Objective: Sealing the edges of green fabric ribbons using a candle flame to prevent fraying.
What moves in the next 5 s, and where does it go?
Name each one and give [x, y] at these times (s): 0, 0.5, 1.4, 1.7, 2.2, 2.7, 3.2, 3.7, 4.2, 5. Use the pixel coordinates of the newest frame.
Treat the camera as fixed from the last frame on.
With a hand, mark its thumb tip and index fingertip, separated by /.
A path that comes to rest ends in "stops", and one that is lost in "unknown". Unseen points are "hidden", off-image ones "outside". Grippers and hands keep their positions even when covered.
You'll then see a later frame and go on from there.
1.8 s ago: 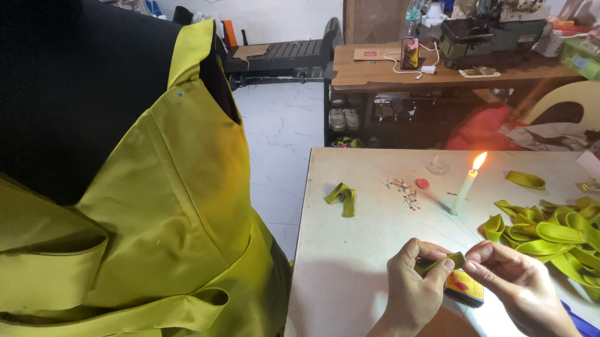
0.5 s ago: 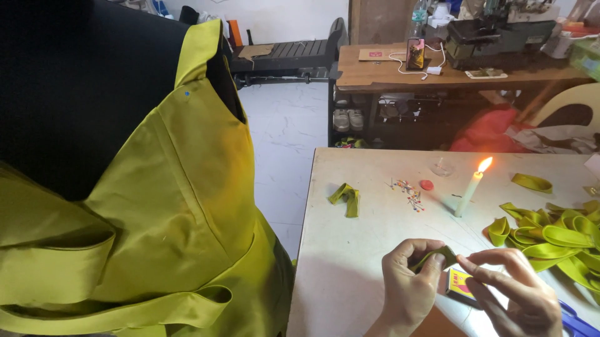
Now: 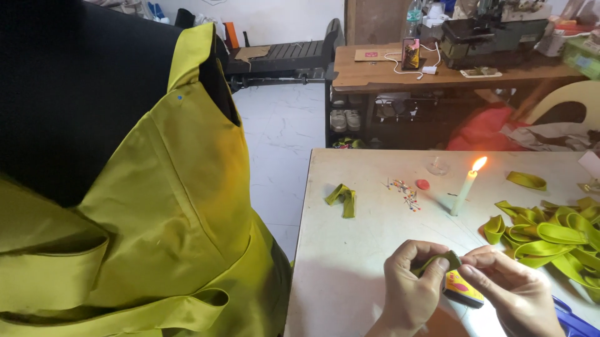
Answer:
green satin ribbon loop: [444, 259] [447, 261] [442, 262] [445, 265] [445, 265] [480, 251] [502, 283] stops
green satin ribbon loop: [349, 204] [349, 204] [349, 204] [349, 204] [349, 204] [349, 204] [344, 195] [444, 231] [461, 245] [467, 259]
left hand: [442, 258]/[444, 252] [448, 261]/[448, 257] [443, 262]/[446, 259] [445, 264]/[444, 258] [446, 267]/[440, 258] [422, 246]/[414, 232] [349, 207]/[343, 204] [438, 232]/[432, 235] [456, 251]/[451, 249] [453, 255]/[456, 250]
right hand: [465, 274]/[464, 266] [464, 272]/[472, 270] [455, 275]/[456, 264] [459, 277]/[454, 254] [458, 279]/[451, 261] [499, 252]/[493, 234] [500, 240]/[497, 230] [464, 255]/[454, 237] [482, 263]/[472, 242] [472, 264]/[471, 258]

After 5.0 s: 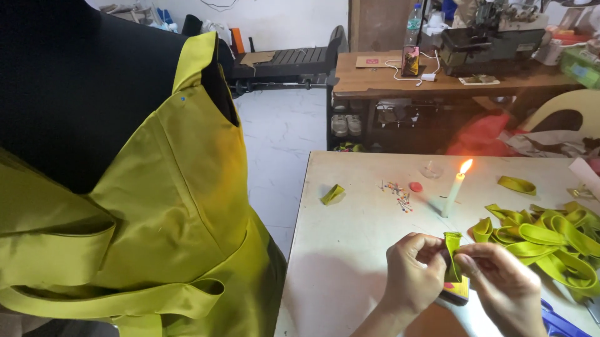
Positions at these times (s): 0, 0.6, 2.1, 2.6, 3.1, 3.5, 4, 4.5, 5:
green satin ribbon loop: [453, 256] [495, 196] [480, 183] [466, 189] [467, 191] [479, 187] [474, 189] [481, 186] [489, 181]
left hand: [442, 253]/[445, 249] [425, 252]/[433, 239] [431, 262]/[436, 241] [430, 259]/[436, 243] [430, 264]/[436, 242] [429, 266]/[435, 242] [433, 267]/[436, 240] [434, 272]/[437, 241] [449, 279]/[439, 240]
right hand: [461, 262]/[460, 256] [490, 201]/[491, 196] [484, 190]/[480, 186] [472, 195]/[476, 189] [474, 193]/[490, 199] [485, 189]/[502, 194] [479, 190]/[496, 198] [487, 187]/[507, 198] [490, 186]/[494, 181]

